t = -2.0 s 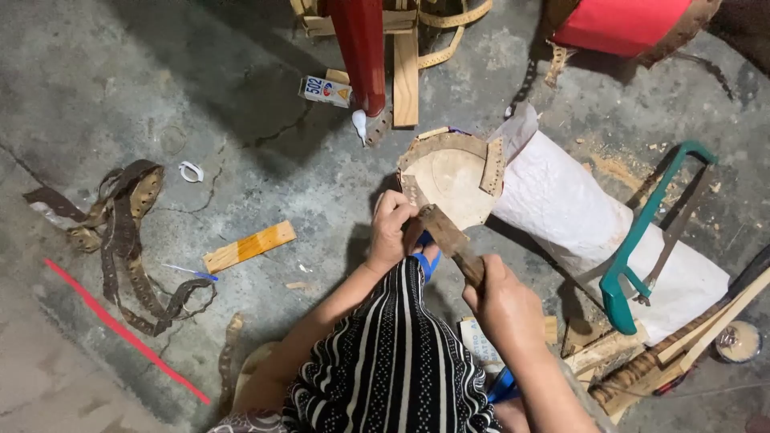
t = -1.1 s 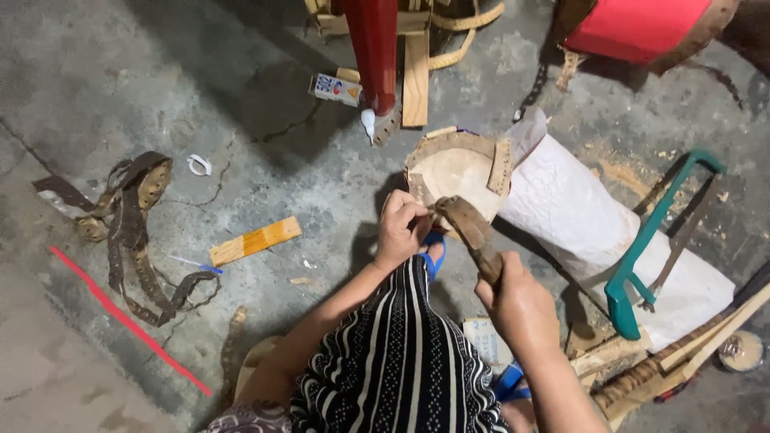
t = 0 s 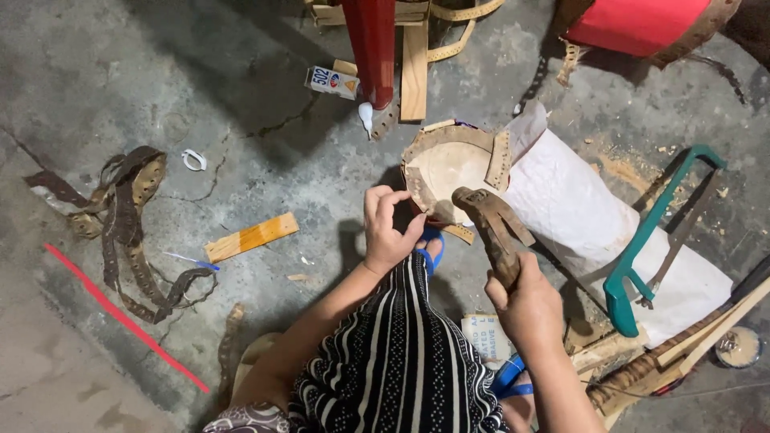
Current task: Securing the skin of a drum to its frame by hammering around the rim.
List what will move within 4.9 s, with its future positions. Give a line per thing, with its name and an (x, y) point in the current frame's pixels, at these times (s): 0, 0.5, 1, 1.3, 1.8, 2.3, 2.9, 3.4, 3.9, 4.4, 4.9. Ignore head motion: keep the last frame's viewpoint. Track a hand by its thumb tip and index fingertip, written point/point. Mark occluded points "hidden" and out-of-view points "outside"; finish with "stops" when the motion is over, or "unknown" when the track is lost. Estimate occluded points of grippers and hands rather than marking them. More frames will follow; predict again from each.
claw hammer with wooden handle: (503, 256) (492, 260) (488, 261) (488, 262) (489, 262) (488, 260) (481, 258) (484, 259) (506, 259) (521, 256) (545, 253)
left hand: (424, 214)/(408, 195) (426, 213)/(424, 209) (419, 205)/(419, 204) (420, 208)/(421, 207) (426, 212)/(430, 199) (430, 213)/(427, 194) (435, 230)/(428, 174) (428, 217)/(416, 179) (427, 213)/(430, 208) (438, 219)/(441, 218) (422, 191)/(418, 194)
right hand: (489, 276)/(513, 267) (481, 282)/(503, 276) (478, 283)/(499, 271) (476, 283)/(497, 273) (477, 284)/(497, 271) (478, 283)/(496, 271) (479, 281)/(498, 274) (479, 288)/(501, 270) (491, 285)/(518, 262) (506, 284)/(528, 261) (531, 264)/(555, 261)

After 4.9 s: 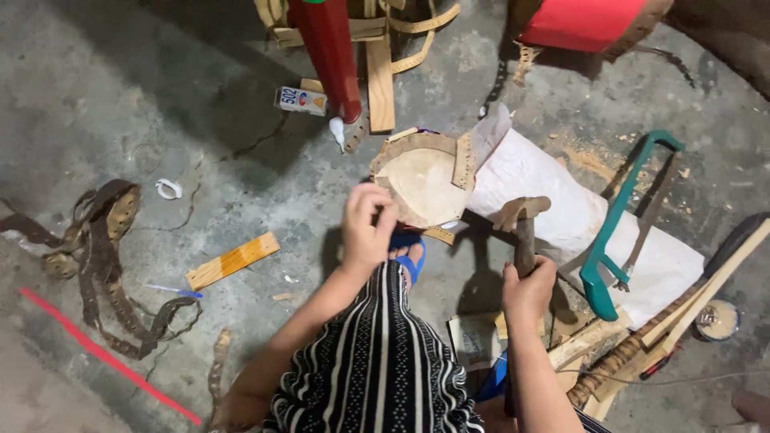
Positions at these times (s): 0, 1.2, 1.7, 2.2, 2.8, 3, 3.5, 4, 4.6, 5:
claw hammer with wooden handle: (525, 251) (540, 247) stops
small drum with pale hide skin: (422, 179) (426, 174) (425, 174) (427, 163) (428, 166) (430, 164) stops
left hand: (392, 201)/(389, 205) (382, 140)/(378, 139) (407, 125)/(405, 119) (375, 116)/(373, 118) (381, 117)/(380, 121) (386, 117)/(383, 121) (422, 190)/(416, 195) (428, 195)/(425, 197) (437, 196)/(430, 199) (438, 196)/(431, 200)
right hand: (513, 263)/(535, 258) (447, 207)/(459, 194) (410, 239)/(436, 212) (463, 220)/(487, 190) (440, 228)/(466, 192) (445, 220)/(470, 193) (441, 203)/(468, 194) (426, 208)/(460, 200) (437, 208)/(456, 193) (497, 234)/(531, 225)

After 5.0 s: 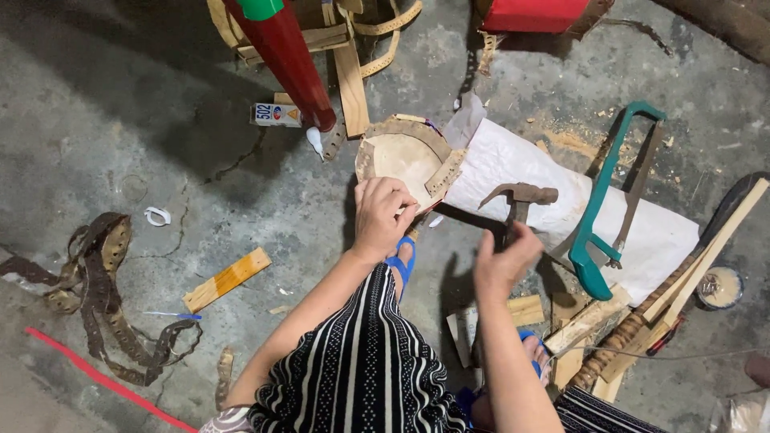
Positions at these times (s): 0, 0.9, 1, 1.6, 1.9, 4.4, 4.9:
claw hammer with wooden handle: (516, 225) (464, 270) (462, 269) (455, 262) (451, 263) (526, 277) (526, 277)
small drum with pale hide skin: (407, 166) (403, 169) (405, 169) (404, 170) (402, 169) (414, 179) (414, 183)
left hand: (419, 200)/(412, 205) (413, 207)/(405, 210) (414, 208)/(407, 211) (412, 208)/(406, 213) (416, 212)/(406, 210) (426, 220)/(421, 218) (426, 219)/(421, 218)
right hand: (485, 231)/(517, 219) (454, 297)/(473, 282) (451, 294)/(471, 273) (449, 288)/(473, 279) (445, 288)/(466, 274) unknown

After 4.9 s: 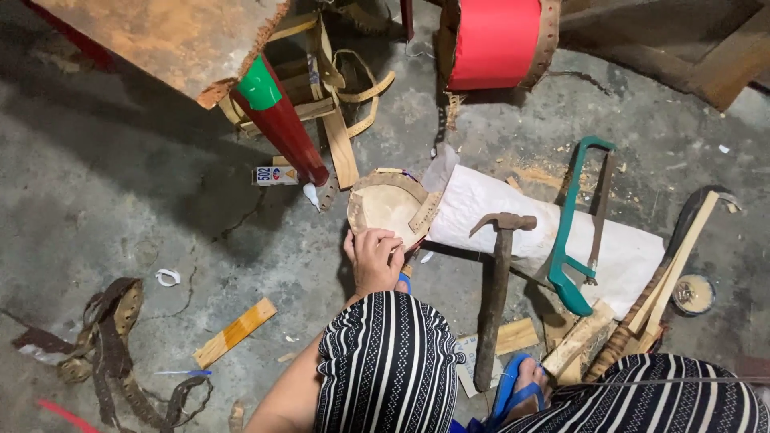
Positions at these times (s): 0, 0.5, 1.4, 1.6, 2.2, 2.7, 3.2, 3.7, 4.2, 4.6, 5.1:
claw hammer with wooden handle: (497, 286) (497, 286) (497, 286) (497, 286) (495, 262) (471, 265) (443, 275) (442, 279) (432, 274) stops
small drum with pale hide skin: (390, 212) (391, 210) (389, 206) (388, 204) (387, 198) (383, 200) stops
left hand: (404, 243)/(400, 242) (404, 244)/(400, 242) (401, 241)/(398, 237) (400, 239)/(396, 236) (403, 234)/(398, 225) (397, 232)/(396, 229) (392, 231)/(392, 231) (394, 229)/(392, 234) (399, 234)/(393, 233) stops

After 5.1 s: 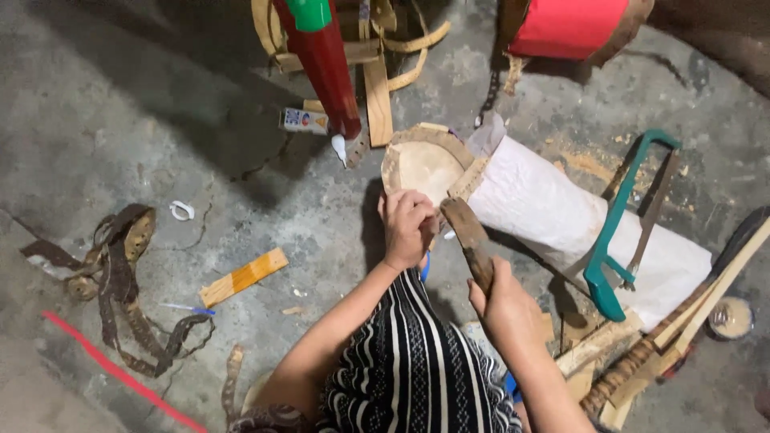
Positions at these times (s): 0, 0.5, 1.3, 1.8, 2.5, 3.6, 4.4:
claw hammer with wooden handle: (480, 265) (488, 262) (481, 272) (475, 266) (521, 275) (484, 251) (468, 246)
right hand: (472, 287)/(497, 272) (477, 290)/(502, 273) (474, 290)/(498, 277) (468, 286)/(493, 269) (484, 294)/(516, 266) (469, 253)/(481, 228) (460, 253)/(478, 231)

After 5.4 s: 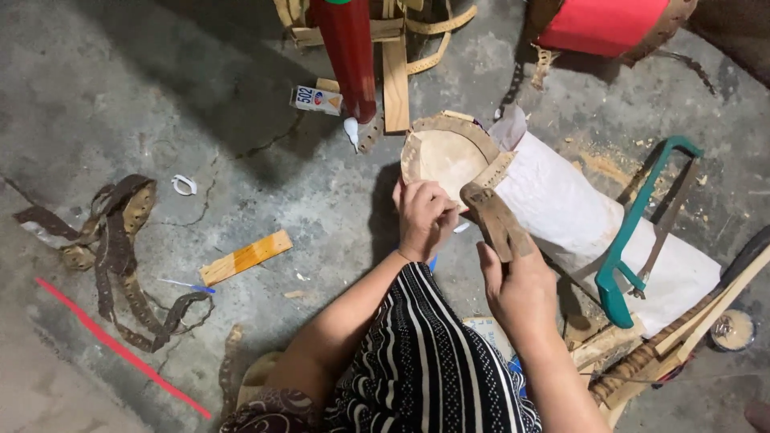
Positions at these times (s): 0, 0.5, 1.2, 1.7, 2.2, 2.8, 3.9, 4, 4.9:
claw hammer with wooden handle: (511, 250) (497, 241) (496, 242) (554, 257) (554, 270) stops
right hand: (476, 245)/(498, 230) (471, 244)/(494, 230) (473, 245)/(495, 234) (541, 242)/(568, 229) (527, 200)/(550, 180) (476, 169)/(499, 150) (492, 195)/(500, 175) (503, 195)/(501, 174) (464, 191)/(537, 143)

